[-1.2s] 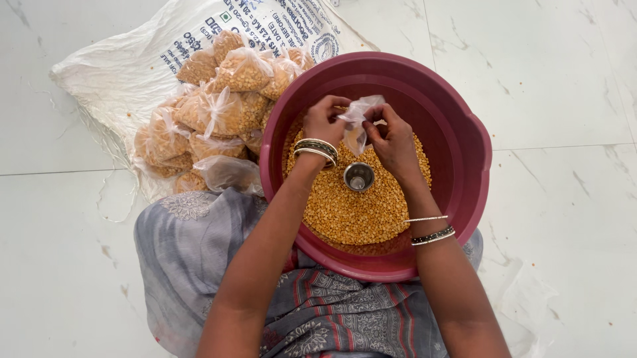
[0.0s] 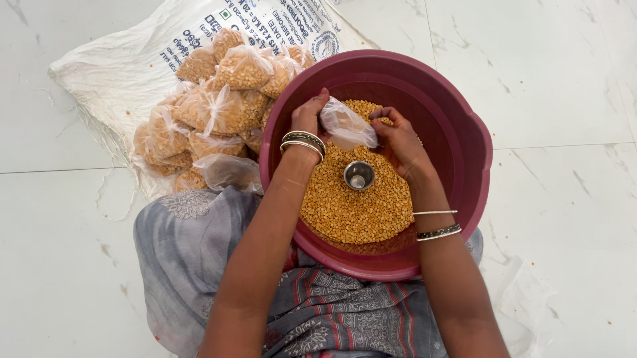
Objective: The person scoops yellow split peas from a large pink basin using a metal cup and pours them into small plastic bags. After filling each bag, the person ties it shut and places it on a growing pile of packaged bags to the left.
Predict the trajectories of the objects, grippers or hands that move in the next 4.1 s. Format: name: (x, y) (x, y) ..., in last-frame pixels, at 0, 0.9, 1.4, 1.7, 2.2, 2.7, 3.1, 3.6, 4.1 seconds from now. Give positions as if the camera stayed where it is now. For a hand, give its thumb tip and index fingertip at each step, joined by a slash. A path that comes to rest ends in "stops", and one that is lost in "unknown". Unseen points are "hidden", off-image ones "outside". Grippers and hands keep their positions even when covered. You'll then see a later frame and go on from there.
small clear plastic bag: (347, 125) (333, 92) (341, 113) (342, 113) (346, 119) (342, 163) (346, 155) (344, 135) (343, 135)
small steel cup: (358, 176) (333, 168) (376, 137) (383, 103) (361, 123) (354, 146) (372, 127) (340, 213) (372, 161)
left hand: (326, 89)/(330, 100) (324, 84)/(318, 72) (342, 94)/(335, 90) (335, 91)/(334, 95) (347, 95)/(347, 97) (338, 128)/(337, 121) (338, 128)/(336, 123) (336, 112)/(330, 109) (337, 113)/(332, 110)
right hand: (374, 120)/(371, 119) (336, 152)/(339, 161) (366, 136)/(372, 137) (383, 118)/(395, 113) (361, 145)/(365, 103) (347, 165)/(343, 128) (359, 137)/(373, 104) (329, 205)/(342, 210) (365, 153)/(378, 156)

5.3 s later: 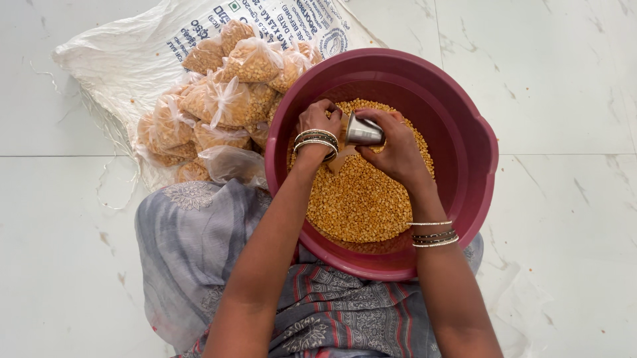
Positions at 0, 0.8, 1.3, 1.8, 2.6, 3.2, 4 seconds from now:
small clear plastic bag: (341, 152) (346, 146) (349, 153) (362, 147) (348, 154) (362, 152) (362, 152)
small steel cup: (364, 130) (383, 142) (374, 175) stops
left hand: (337, 112)/(335, 111) (339, 113)/(336, 111) (336, 115)/(344, 112) (345, 129)/(337, 133) (358, 115)/(358, 130) (367, 143)/(362, 132) (368, 132)/(367, 124)
right hand: (356, 150)/(358, 113) (372, 145)/(371, 132) (357, 164)/(361, 151) (388, 129)/(382, 128) (358, 134)/(359, 130) (374, 122)/(371, 124) (369, 133)/(364, 130)

